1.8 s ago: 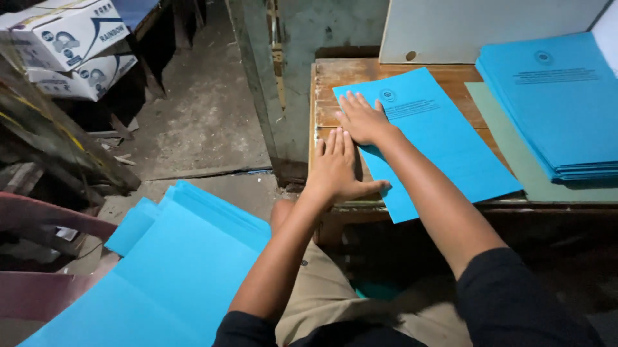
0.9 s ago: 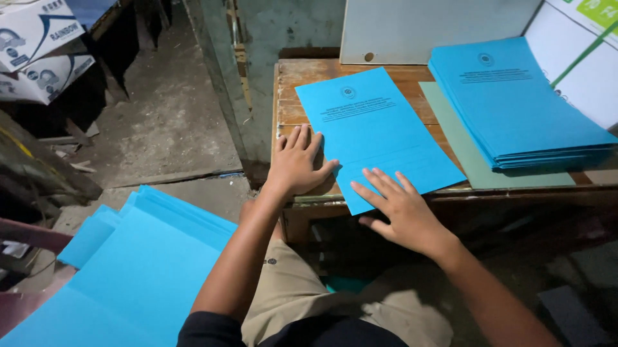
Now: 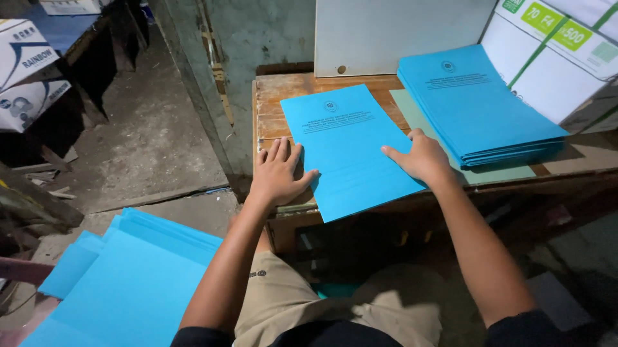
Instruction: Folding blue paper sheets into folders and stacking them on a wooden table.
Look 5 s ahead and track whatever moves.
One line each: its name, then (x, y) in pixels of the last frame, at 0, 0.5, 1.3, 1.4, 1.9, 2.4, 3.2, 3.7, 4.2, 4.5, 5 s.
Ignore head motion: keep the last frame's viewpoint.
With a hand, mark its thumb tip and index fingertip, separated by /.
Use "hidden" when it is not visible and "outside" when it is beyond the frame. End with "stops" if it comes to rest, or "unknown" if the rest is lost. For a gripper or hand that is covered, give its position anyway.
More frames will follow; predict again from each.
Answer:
blue paper folder: (350, 149) (421, 119) (468, 104) (469, 103) (476, 99) stops
blue paper folder: (111, 313) (111, 313) (111, 313) (111, 313) (111, 313) (111, 313) outside outside (262, 134) (334, 148) (347, 152)
left hand: (318, 172)/(299, 146) (379, 166)/(369, 141) (459, 179)/(450, 152) (459, 181)/(452, 153) (333, 167)/(325, 125) (181, 279)/(164, 256) (195, 298)/(171, 290) (168, 284)/(125, 263) (335, 189)/(327, 143) (372, 191)/(363, 159) (373, 194)/(366, 169)
right hand: (383, 149)/(410, 145) (459, 119)/(494, 99) (446, 130)/(465, 120) (446, 131)/(466, 121) (339, 152)/(333, 132) (178, 275)/(184, 252) (197, 268)/(199, 261) (150, 226)/(154, 228) (405, 128)/(408, 127) (415, 154)/(404, 152) (375, 144)/(379, 132)

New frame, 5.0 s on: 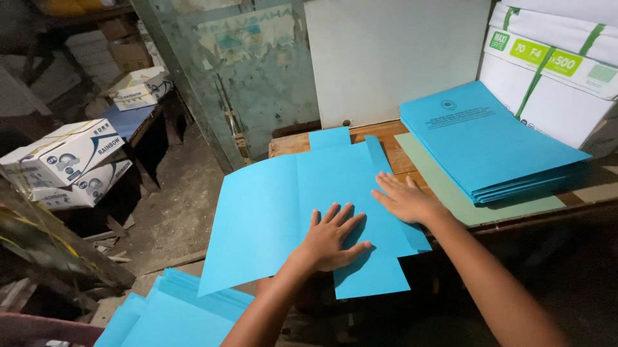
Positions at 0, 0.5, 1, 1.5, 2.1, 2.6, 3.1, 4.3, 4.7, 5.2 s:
blue paper folder: (304, 212) (307, 211) (305, 211) (300, 210) (290, 214) (288, 214) (281, 213) (288, 208) (284, 209) (288, 233)
left hand: (369, 242)/(364, 217) (395, 169)/(388, 168) (387, 153)/(380, 144) (379, 218)/(372, 194) (374, 218)/(369, 196) (372, 211)/(367, 196) (355, 293)/(353, 253) (368, 286)/(350, 239) (364, 248)/(361, 231) (349, 300)/(350, 282)
right hand: (369, 192)/(376, 179) (378, 194)/(379, 182) (376, 193)/(384, 180) (371, 188)/(379, 175) (388, 263)/(397, 231) (381, 267)/(394, 238) (370, 238)/(381, 226) (370, 231)/(357, 215) (387, 215)/(377, 199) (371, 192)/(379, 177)

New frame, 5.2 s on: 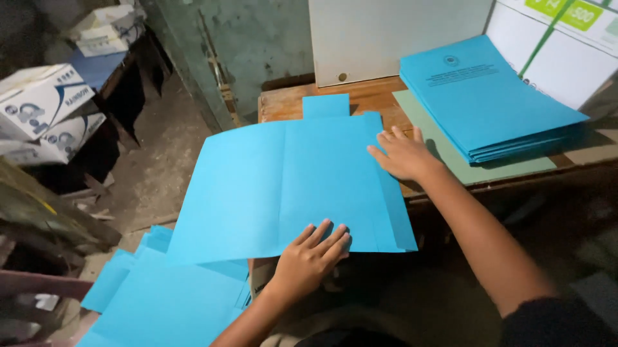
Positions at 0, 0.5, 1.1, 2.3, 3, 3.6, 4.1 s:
left hand: (346, 254)/(348, 237) (333, 205)/(327, 194) (323, 127)/(291, 97) (335, 132)/(321, 104) (334, 135)/(312, 115) (327, 172)/(325, 172) (271, 265)/(253, 233)
right hand: (370, 150)/(377, 135) (352, 133)/(370, 119) (353, 137)/(370, 122) (334, 120)/(336, 115) (332, 124)/(341, 111) stops

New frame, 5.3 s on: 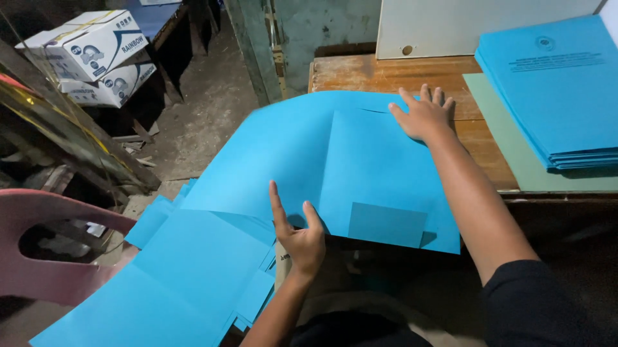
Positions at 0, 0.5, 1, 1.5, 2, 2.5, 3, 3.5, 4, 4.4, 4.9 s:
blue paper folder: (326, 169) (326, 161) (375, 157) (396, 156) (407, 131) (453, 139) (446, 136) (450, 136) (445, 138) stops
left hand: (307, 205)/(272, 184) (305, 196)/(252, 176) (348, 227)/(352, 231) (360, 229)/(382, 222) (419, 207)/(435, 199) (404, 197)/(402, 179) (399, 132)/(387, 114) (395, 100)/(381, 85) (394, 220)/(388, 169) (390, 204)/(388, 169) (402, 206)/(383, 167)
right hand: (389, 103)/(403, 90) (375, 113)/(368, 104) (374, 114)/(377, 112) (487, 59)/(456, 66) (393, 112)/(405, 99) (381, 112)/(373, 100) (396, 106)/(389, 102) (403, 104)/(393, 98) (387, 114)/(389, 102) (373, 99)/(375, 89) (373, 136)/(375, 116)

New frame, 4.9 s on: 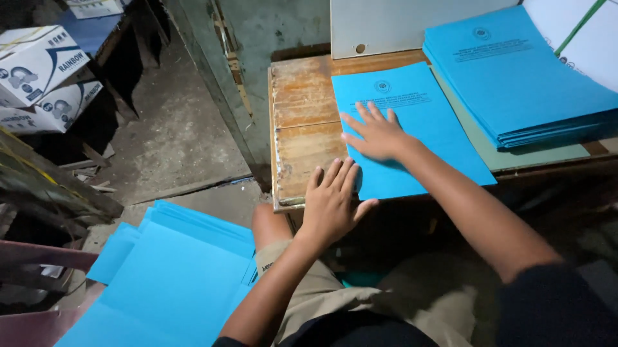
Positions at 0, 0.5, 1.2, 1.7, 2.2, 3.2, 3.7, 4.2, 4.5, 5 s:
blue paper folder: (408, 130) (406, 131) (403, 135) (401, 136) (412, 126) (520, 81) (517, 78) (509, 74) stops
left hand: (379, 202)/(356, 166) (380, 208)/(354, 161) (381, 208)/(368, 176) (379, 211)/(368, 178) (383, 206)/(375, 175) (508, 159)/(489, 127) (521, 146)/(499, 117) (463, 170)/(472, 125) (326, 179)/(331, 145) (202, 280)/(189, 271)
right hand: (343, 136)/(343, 117) (363, 187)/(353, 159) (449, 191)/(468, 172) (470, 185)/(486, 182) (470, 180)/(486, 168) (527, 144)/(520, 147) (529, 134)/(519, 150) (470, 140)/(466, 147) (323, 168)/(318, 162) (214, 260)/(218, 239)

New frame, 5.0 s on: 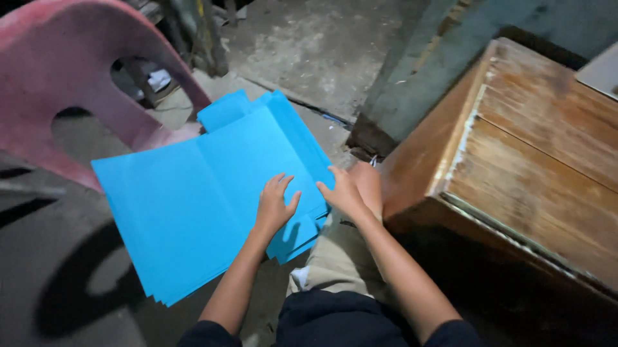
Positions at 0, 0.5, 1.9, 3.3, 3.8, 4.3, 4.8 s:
blue paper folder: (212, 198) (212, 198) outside (579, 163) (561, 156) (587, 160) (593, 161)
left hand: (299, 192)/(293, 177) (302, 214)/(282, 191) (561, 247)/outside (584, 292)/(608, 240) (596, 297)/(606, 238) (587, 298)/(597, 230) (573, 310)/(590, 240)
right hand: (318, 184)/(329, 168) (315, 193)/(327, 177) outside outside outside (604, 239)/outside (598, 251)/outside

